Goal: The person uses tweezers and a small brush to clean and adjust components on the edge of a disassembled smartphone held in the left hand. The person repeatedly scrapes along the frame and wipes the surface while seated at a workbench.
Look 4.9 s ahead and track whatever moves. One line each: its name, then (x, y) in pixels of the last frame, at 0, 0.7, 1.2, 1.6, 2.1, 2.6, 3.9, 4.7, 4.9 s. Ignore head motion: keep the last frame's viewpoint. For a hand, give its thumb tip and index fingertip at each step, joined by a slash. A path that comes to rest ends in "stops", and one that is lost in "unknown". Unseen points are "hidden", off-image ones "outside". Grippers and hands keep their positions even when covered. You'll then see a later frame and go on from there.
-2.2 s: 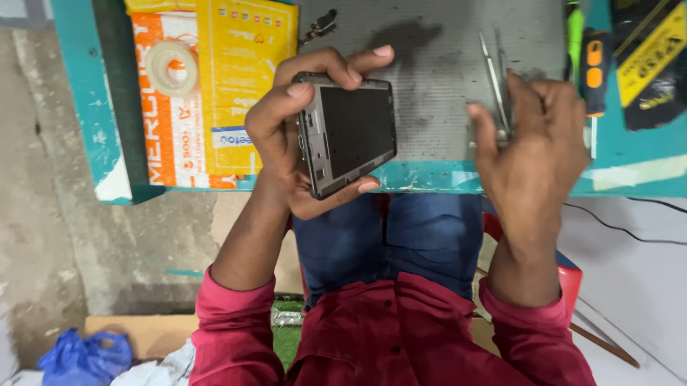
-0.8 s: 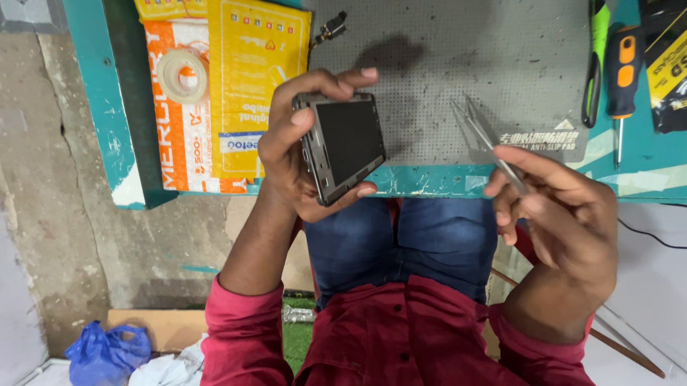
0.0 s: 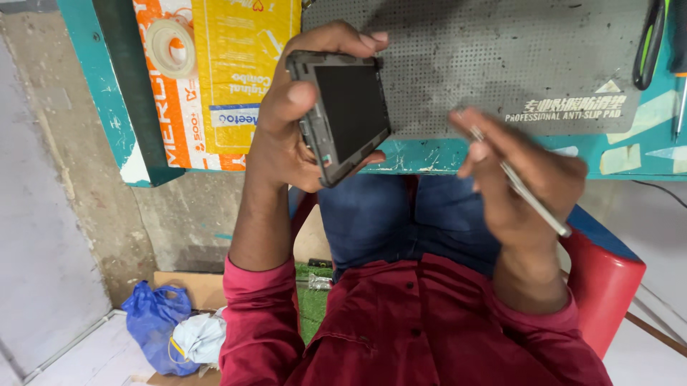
metal tweezers: (509, 172) (430, 185) (430, 181) (430, 179) (435, 180) (437, 180) (441, 181) (437, 174) (438, 169)
left hand: (389, 161)/(304, 89) (372, 154)/(326, 60) (374, 153)/(295, 87) (380, 152)/(284, 86) (385, 151)/(286, 84) (388, 153)/(288, 86) (389, 148)/(291, 84) (387, 149)/(297, 81) (390, 149)/(300, 83)
right hand: (468, 137)/(468, 109) (408, 171)/(413, 140) (409, 170)/(413, 137) (403, 160)/(412, 127) (413, 163)/(417, 133) (413, 163)/(415, 134) (416, 164)/(417, 135) (412, 155)/(414, 124) (413, 152)/(415, 121)

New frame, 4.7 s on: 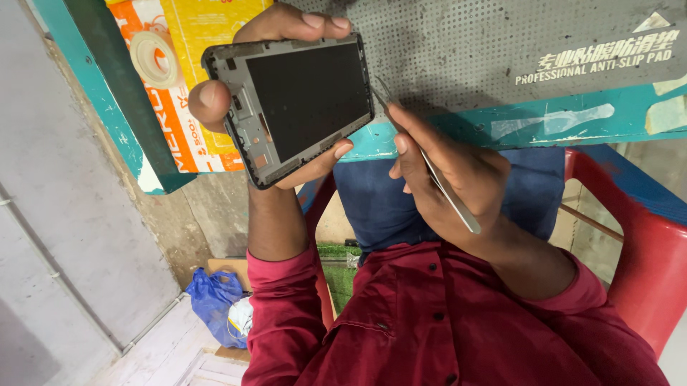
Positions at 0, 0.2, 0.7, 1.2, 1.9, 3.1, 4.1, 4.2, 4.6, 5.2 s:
disassembled black smartphone: (293, 105) (293, 105) (294, 104) (293, 105) (297, 104) (292, 104) (299, 98) (298, 100) (293, 101) (296, 90)
metal tweezers: (426, 160) (427, 154) (436, 162) (432, 162) (431, 158) (422, 153) (474, 165) (487, 167) (539, 174) (632, 198)
left hand: (362, 140)/(216, 95) (365, 139)/(220, 96) (363, 140)/(218, 95) (364, 141)/(218, 96) (363, 138)/(225, 92) (362, 138)/(223, 92) (369, 133)/(224, 88) (370, 134)/(222, 88) (365, 138)/(216, 90) (346, 144)/(310, 43)
right hand: (396, 141)/(394, 106) (396, 138)/(396, 102) (406, 143)/(404, 113) (402, 144)/(401, 114) (401, 138)/(401, 107) (393, 134)/(392, 100) (448, 145)/(444, 118) (459, 147)/(455, 120) (507, 142)/(502, 127) (612, 159)/(611, 139)

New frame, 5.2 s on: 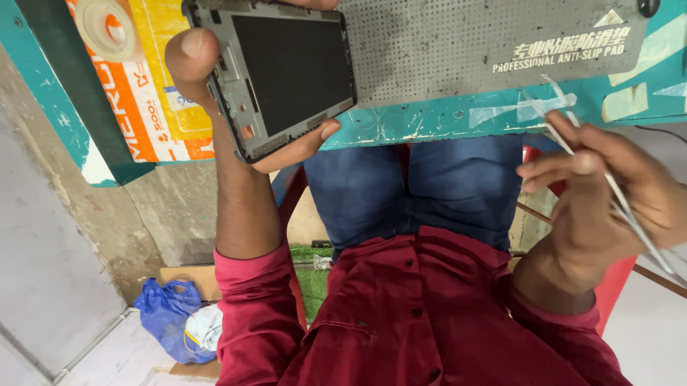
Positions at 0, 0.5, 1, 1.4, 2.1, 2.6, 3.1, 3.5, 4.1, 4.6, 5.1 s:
disassembled black smartphone: (278, 73) (277, 73) (283, 73) (279, 76) (262, 78) (270, 83) (273, 74) (268, 74) stops
metal tweezers: (603, 177) (482, 166) (511, 187) (572, 156) (444, 138) (427, 147) (415, 144) (414, 144) (414, 137) (423, 133) (420, 137)
left hand: (330, 132)/(295, 21) (319, 134)/(282, 44) (340, 119)/(223, 48) (338, 118)/(206, 48) (336, 130)/(191, 58) (340, 124)/(196, 55) (342, 122)/(182, 35) (336, 123)/(241, 4) (331, 126)/outside stops
right hand: (585, 141)/(582, 124) (445, 139)/(476, 104) (469, 185)/(480, 110) (661, 222)/(544, 120) (400, 119)/(407, 83) (409, 136)/(406, 98) (403, 140)/(402, 107) (403, 140)/(398, 108) (401, 135)/(397, 100) (408, 130)/(402, 100) (407, 133)/(401, 102)

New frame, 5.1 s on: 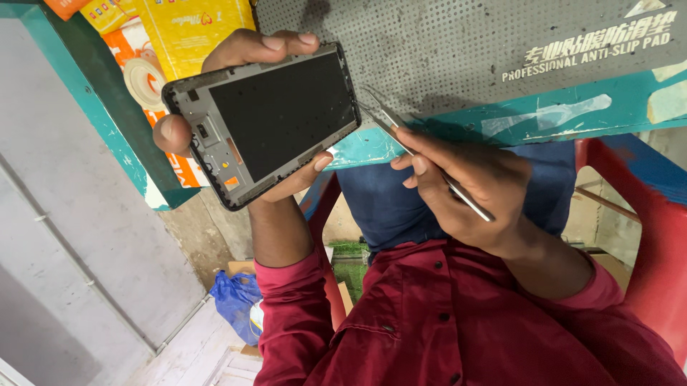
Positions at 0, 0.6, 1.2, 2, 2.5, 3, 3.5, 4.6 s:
left hand: (334, 155)/(265, 46) (333, 155)/(268, 43) (339, 154)/(218, 82) (330, 157)/(269, 49) (341, 153)/(180, 120) (332, 154)/(211, 84) (336, 156)/(234, 69) (336, 155)/(221, 82)

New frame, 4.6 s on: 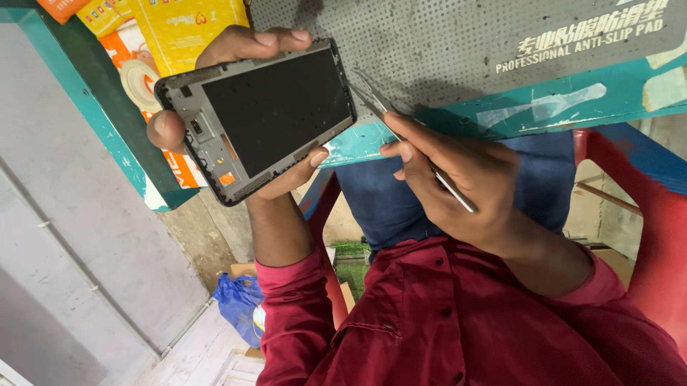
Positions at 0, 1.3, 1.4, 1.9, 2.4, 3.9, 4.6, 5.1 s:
metal tweezers: (414, 145) (429, 151) (428, 139) (435, 145) (433, 126) (417, 98) (418, 101) (407, 108)
left hand: (330, 150)/(213, 78) (336, 149)/(164, 119) (337, 149)/(162, 120) (335, 149)/(160, 116) (335, 152)/(164, 122) (335, 151)/(164, 120) (339, 150)/(178, 116) (343, 145)/(180, 118)
right hand: (399, 148)/(391, 113) (412, 148)/(396, 112) (412, 137)/(394, 103) (417, 140)/(396, 111) (416, 120)/(393, 91) (410, 102)/(388, 73) (406, 103)/(386, 73) (391, 110)/(381, 77)

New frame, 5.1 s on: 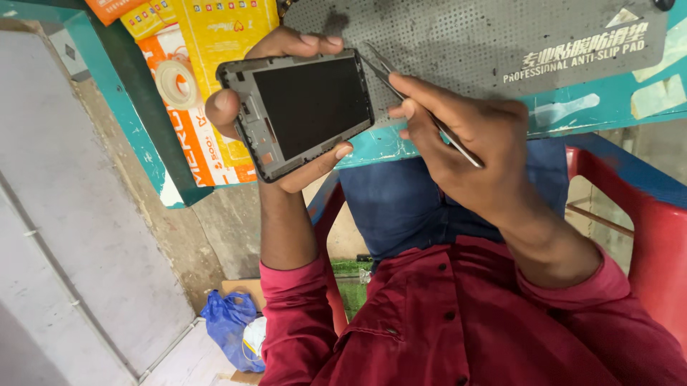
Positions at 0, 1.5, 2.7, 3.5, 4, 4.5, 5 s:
metal tweezers: (421, 109) (449, 141) (442, 132) (441, 124) (456, 134) (442, 123) (439, 124)
right hand: (406, 111)/(399, 81) (433, 137)/(420, 113) (424, 131)/(416, 105) (425, 124)/(415, 96) (431, 129)/(422, 105) (427, 123)/(419, 95) (425, 122)/(414, 96)

